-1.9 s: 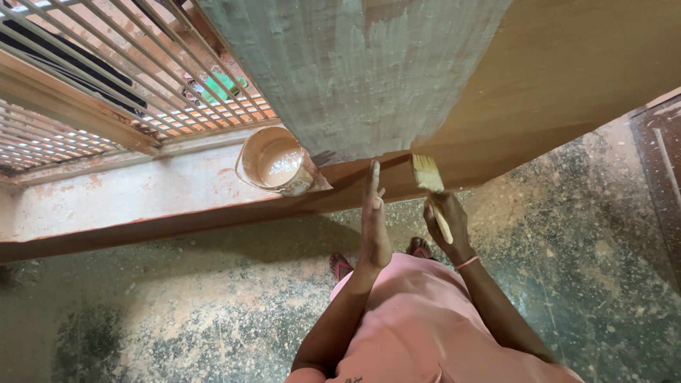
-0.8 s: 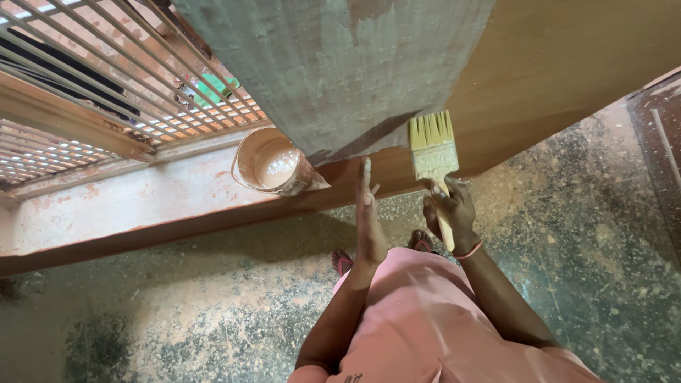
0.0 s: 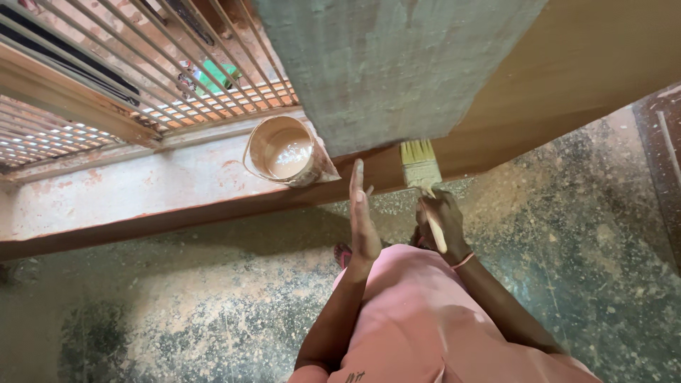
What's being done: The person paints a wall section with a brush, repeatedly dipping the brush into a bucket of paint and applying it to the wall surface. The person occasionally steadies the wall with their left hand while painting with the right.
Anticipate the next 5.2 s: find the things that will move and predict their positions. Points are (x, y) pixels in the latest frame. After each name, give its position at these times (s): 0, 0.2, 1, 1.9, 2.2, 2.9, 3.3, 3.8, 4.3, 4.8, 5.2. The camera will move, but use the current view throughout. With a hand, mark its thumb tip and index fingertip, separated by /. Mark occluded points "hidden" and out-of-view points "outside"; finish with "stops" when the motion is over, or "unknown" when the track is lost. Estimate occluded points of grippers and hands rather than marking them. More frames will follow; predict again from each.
wide paintbrush with wooden handle: (424, 181) (409, 177) (390, 184) (366, 186) (363, 187) (328, 210) (338, 217) (615, 89) (637, 19) (657, 10) (530, 120)
left hand: (358, 195)/(359, 163) (354, 194)/(355, 163) (338, 194)/(340, 167) (309, 203)/(313, 175) (328, 217)/(323, 196) (368, 359)/(395, 343) (362, 281)/(368, 252) (416, 99)/outside (533, 56)/outside (495, 106)/(480, 30) (479, 116)/(456, 52)
right hand: (424, 203)/(425, 194) (407, 198)/(408, 183) (393, 209)/(391, 194) (372, 214)/(365, 200) (369, 214)/(361, 203) (336, 234)/(333, 220) (341, 220)/(341, 205) (536, 146)/(585, 126) (579, 87)/(642, 50) (637, 89)/outside (537, 143)/(536, 120)

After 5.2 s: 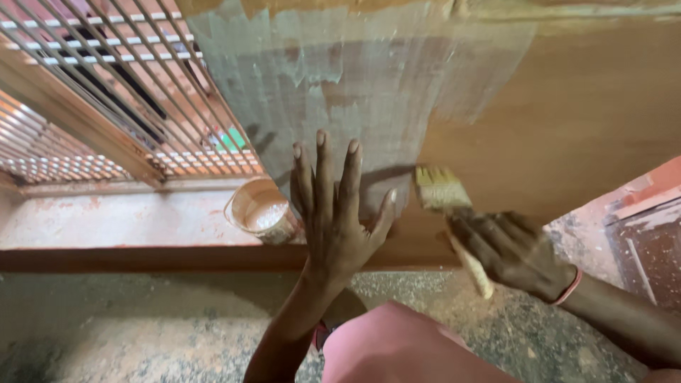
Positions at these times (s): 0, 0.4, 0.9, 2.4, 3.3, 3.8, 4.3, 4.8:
wide paintbrush with wooden handle: (449, 206) (482, 147) (489, 160) (489, 195) (457, 209) (462, 203) (437, 238) (460, 205)
left hand: (390, 195)/(354, 146) (383, 196)/(350, 147) (379, 200)/(342, 156) (401, 222)/(396, 189) (402, 221)/(395, 188) (404, 217)/(398, 184) (405, 208)/(402, 175) (399, 203)/(401, 169)
right hand: (457, 226)/(451, 206) (472, 194)/(487, 172) (478, 207)/(496, 191) (485, 231)/(500, 222) (451, 235)/(462, 233) (456, 236)/(460, 234) (440, 264)/(432, 252) (456, 243)/(451, 231)

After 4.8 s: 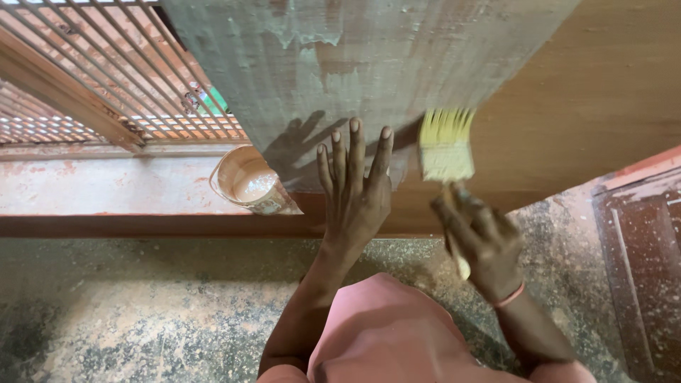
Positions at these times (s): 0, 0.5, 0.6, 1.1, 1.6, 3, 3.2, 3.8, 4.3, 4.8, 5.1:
wide paintbrush with wooden handle: (448, 173) (502, 157) (463, 164) (452, 112) (345, 143) (244, 179) (262, 188) (273, 200) (281, 221) (458, 199) (554, 125)
left hand: (383, 168)/(387, 131) (364, 170)/(368, 134) (359, 173)/(358, 136) (321, 180)/(311, 145) (264, 195)/(255, 174) (338, 361)/(360, 355) (353, 352)/(369, 357) (323, 246)/(349, 250) (320, 258)/(338, 250) (343, 197)/(328, 170) (434, 155)/(428, 109)
right hand: (440, 213)/(436, 201) (466, 198)/(475, 195) (447, 207)/(447, 197) (411, 176)/(418, 176) (315, 196)/(315, 192) (250, 180)/(253, 183) (263, 206)/(256, 202) (288, 226)/(273, 215) (294, 237)/(281, 235) (461, 246)/(454, 237) (522, 185)/(529, 181)

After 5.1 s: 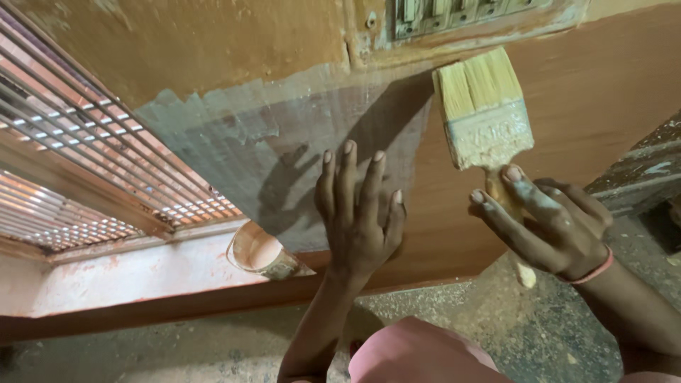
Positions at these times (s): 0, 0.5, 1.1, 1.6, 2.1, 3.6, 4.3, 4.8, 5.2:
wide paintbrush with wooden handle: (492, 152) (478, 157) (453, 207) (455, 202) (441, 204) (436, 257) (429, 273) (419, 248) (420, 249)
left hand: (395, 192)/(375, 156) (383, 197)/(370, 160) (386, 231)/(372, 198) (382, 244)/(372, 212) (384, 248)/(373, 214) (359, 265)/(351, 235) (351, 273)/(347, 242) (378, 269)/(363, 239) (400, 262)/(378, 235)
right hand: (483, 207)/(481, 201) (469, 214)/(467, 197) (461, 247)/(447, 232) (460, 242)/(448, 226) (449, 245)/(437, 234) (433, 291)/(432, 264) (427, 303)/(422, 294) (419, 277)/(422, 263) (420, 262)/(415, 268)

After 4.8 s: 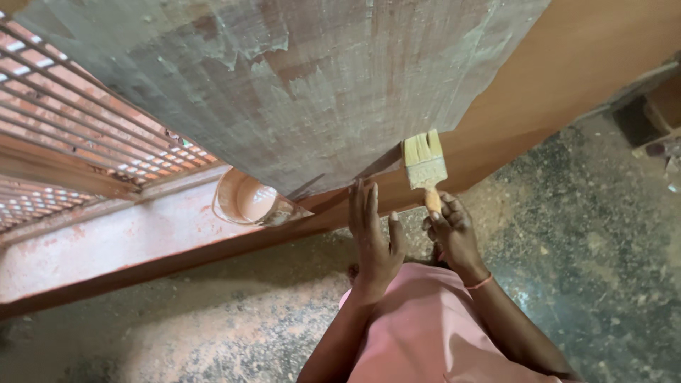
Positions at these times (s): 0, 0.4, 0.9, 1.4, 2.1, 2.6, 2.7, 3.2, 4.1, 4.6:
wide paintbrush with wooden handle: (428, 179) (426, 178) (432, 185) (461, 171) (439, 195) (481, 166) (481, 167) (438, 190) (427, 197) (440, 181)
left hand: (393, 213)/(373, 183) (416, 200)/(388, 175) (412, 202)/(386, 175) (412, 203)/(386, 178) (417, 204)/(390, 175) (419, 204)/(391, 178) (420, 203)/(392, 178) (416, 205)/(384, 182) (401, 207)/(369, 184) (392, 207)/(360, 183)
right hand: (432, 209)/(432, 194) (427, 192)/(422, 198) (432, 190)/(440, 208) (470, 186)/(475, 209) (440, 197)/(443, 214) (478, 188)/(476, 208) (476, 185)/(476, 208) (436, 202)/(434, 210) (428, 202)/(424, 216) (442, 197)/(430, 214)

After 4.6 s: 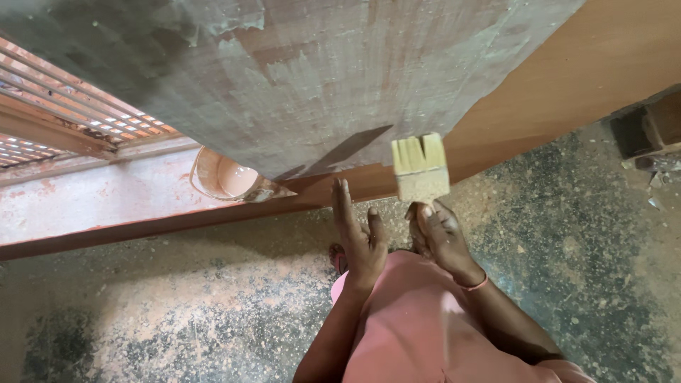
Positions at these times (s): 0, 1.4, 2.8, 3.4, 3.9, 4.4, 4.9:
wide paintbrush with wooden handle: (424, 189) (633, 75) (627, 86) (563, 144) (556, 121) (519, 128) (477, 188)
left hand: (372, 210)/(342, 183) (467, 172)/(424, 130) (527, 180)/(504, 135) (487, 134)/(465, 92) (461, 149)/(442, 122) (437, 166)/(421, 137) (438, 167)/(436, 142)
right hand: (423, 206)/(409, 222) (613, 135)/(640, 115) (591, 148)/(641, 139) (547, 187)/(579, 162) (539, 159)/(567, 130) (507, 172)/(522, 148) (476, 217)/(484, 196)

